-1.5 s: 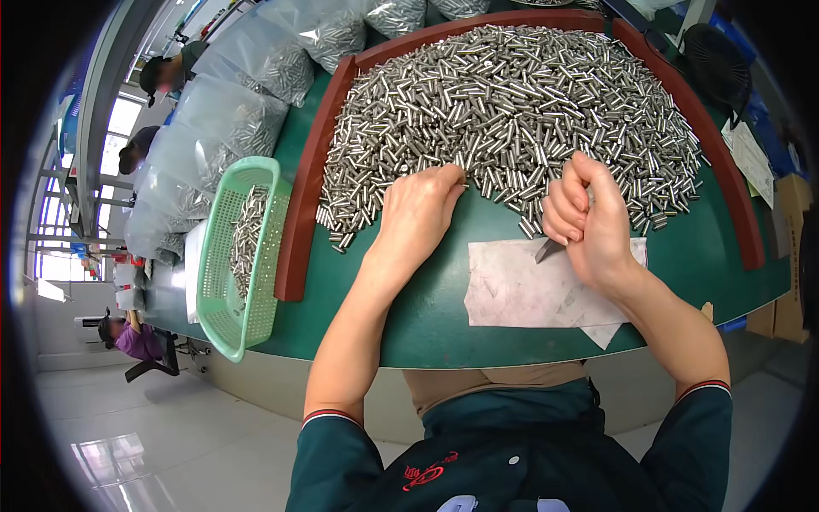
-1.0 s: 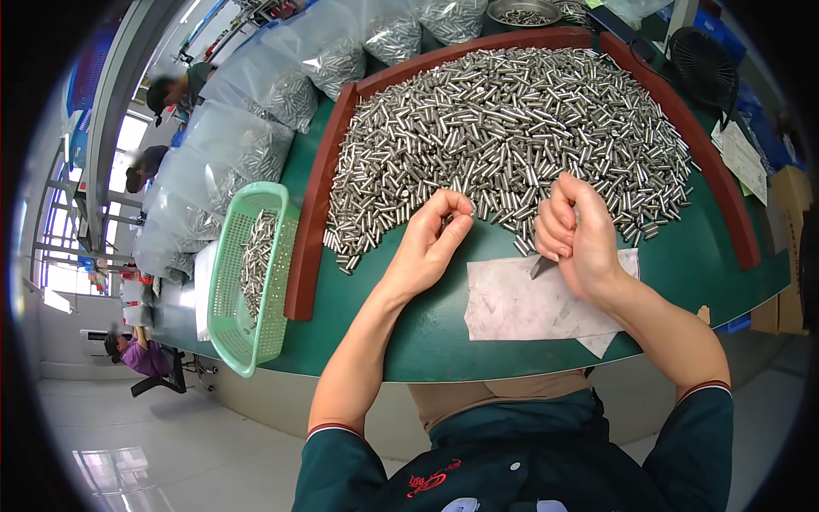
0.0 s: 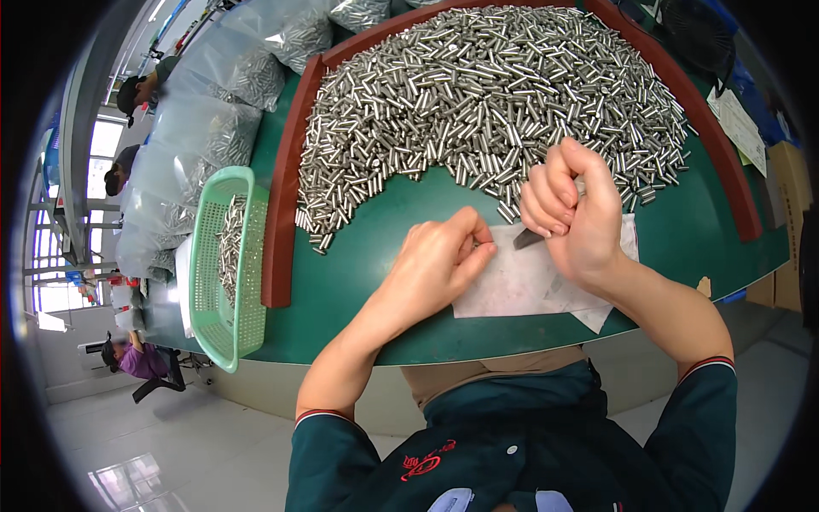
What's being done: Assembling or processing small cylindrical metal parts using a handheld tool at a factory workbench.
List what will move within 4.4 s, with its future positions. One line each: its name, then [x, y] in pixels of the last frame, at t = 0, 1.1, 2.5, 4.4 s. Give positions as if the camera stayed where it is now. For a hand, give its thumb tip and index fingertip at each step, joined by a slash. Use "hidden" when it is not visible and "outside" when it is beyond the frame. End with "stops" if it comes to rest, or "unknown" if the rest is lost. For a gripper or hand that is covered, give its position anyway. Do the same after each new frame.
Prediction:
dark metal scraper blade: [527, 238] [504, 244] [507, 248] hidden
small steel cylinder: [491, 244] [487, 248] [458, 206] hidden
left hand: [488, 247]/[475, 245] [480, 256]/[463, 252] [449, 205]/[455, 204] [439, 194]/[447, 190]
right hand: [560, 141]/[572, 198] [540, 155]/[545, 217] [534, 169]/[549, 225] unknown

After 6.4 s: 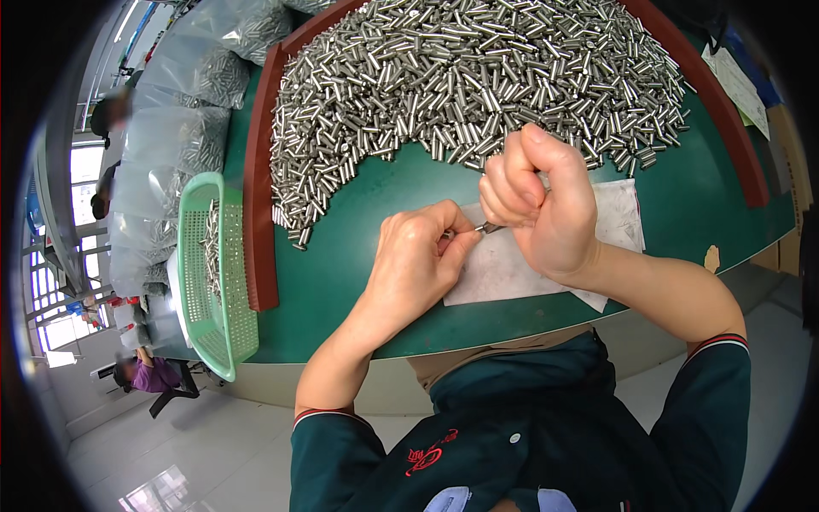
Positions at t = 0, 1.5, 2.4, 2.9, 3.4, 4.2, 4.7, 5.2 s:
left hand: [466, 238]/[453, 241] [398, 169]/[394, 164] [386, 163]/[392, 158] [390, 160]/[408, 151] [385, 156]/[409, 148] [374, 154]/[380, 139] [397, 165]/[394, 153] [395, 164]/[388, 160]
right hand: [521, 127]/[536, 196] [512, 122]/[533, 185] [513, 117]/[531, 181] [517, 114]/[535, 178] unknown

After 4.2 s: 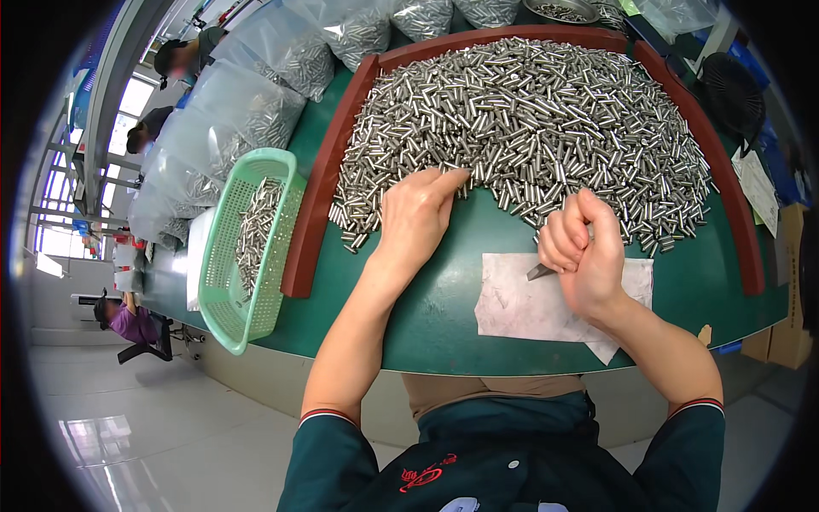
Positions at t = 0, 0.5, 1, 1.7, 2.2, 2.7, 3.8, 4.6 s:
left hand: [449, 189]/[458, 178] [465, 205]/[466, 193] [468, 203]/[464, 198] [463, 202]/[471, 206] [460, 198]/[475, 198] [457, 193]/[474, 203] [467, 204]/[478, 205] [467, 193]/[460, 216]

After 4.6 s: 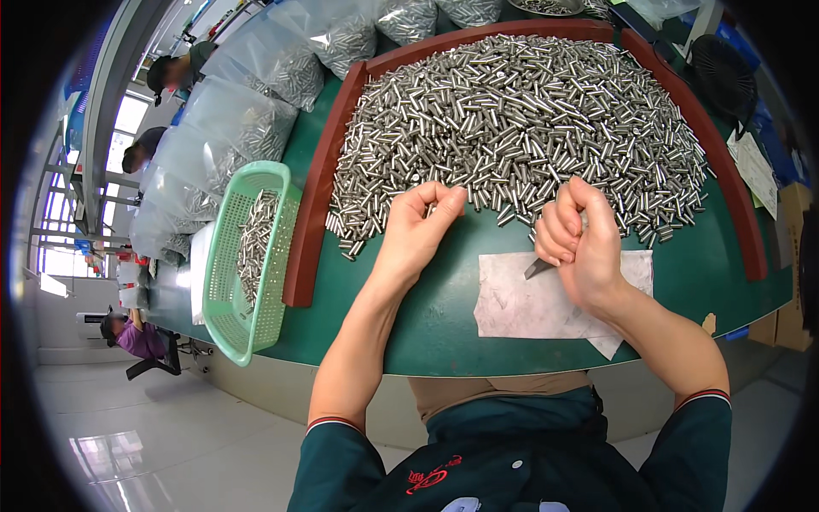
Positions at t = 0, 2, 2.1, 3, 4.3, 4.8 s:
small steel cylinder: [476, 202] [476, 202] [478, 204] [458, 199] hidden hidden
small steel cylinder: hidden hidden hidden hidden [468, 208] [518, 270]
left hand: [460, 194]/[455, 217] [473, 216]/[458, 211] [473, 216]/[459, 211] [446, 194]/[457, 196] [460, 220]/[455, 213] [509, 278]/[494, 269]

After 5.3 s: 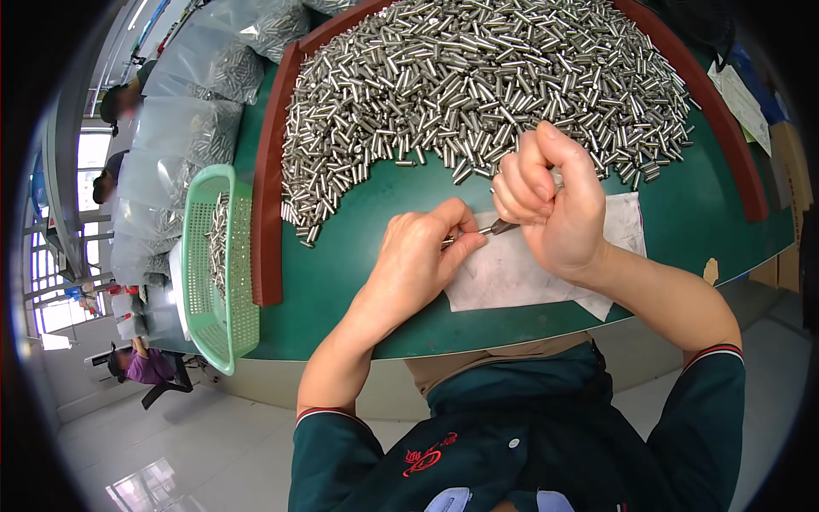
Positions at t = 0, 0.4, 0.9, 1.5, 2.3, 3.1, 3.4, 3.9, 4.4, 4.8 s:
small steel cylinder: [484, 232] [486, 232] [484, 227] [425, 173] [461, 189] [422, 168] hidden hidden hidden hidden
left hand: [476, 240]/[459, 235] [478, 241]/[463, 236] [474, 231]/[461, 227] [420, 173]/[433, 178] [467, 192]/[458, 183] [413, 159]/[430, 162] [378, 154]/[402, 161] [182, 231]/[175, 228] [421, 169]/[409, 161] [405, 176]/[393, 175]

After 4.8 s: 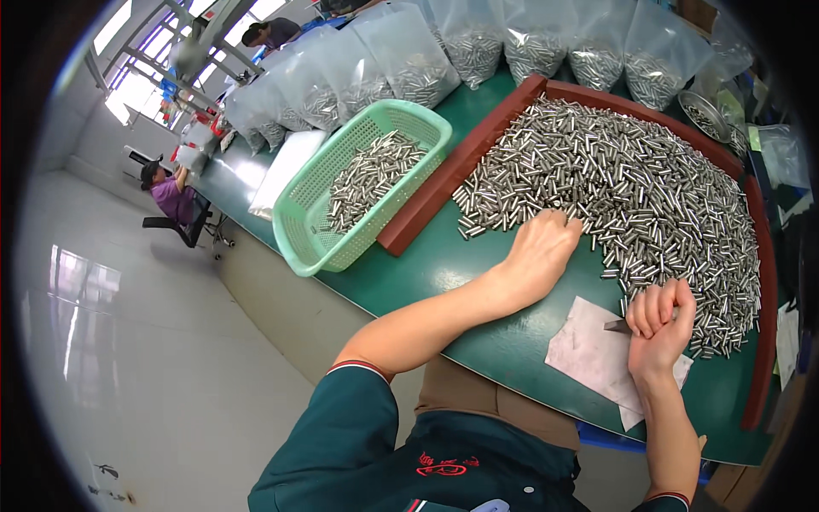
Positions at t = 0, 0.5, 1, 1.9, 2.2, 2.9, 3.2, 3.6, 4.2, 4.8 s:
small steel cylinder: hidden [553, 233] [571, 239] [576, 228] hidden hidden hidden hidden hidden hidden
small steel cylinder: hidden hidden hidden hidden hidden [578, 233] [586, 311] [590, 317] stops
left hand: [565, 246]/[561, 239] [551, 240]/[547, 229] [562, 237]/[561, 233] [574, 226]/[562, 228] [572, 233]/[564, 224] [575, 236]/[572, 236] [576, 309]/[574, 302] [578, 317]/[574, 310] stops

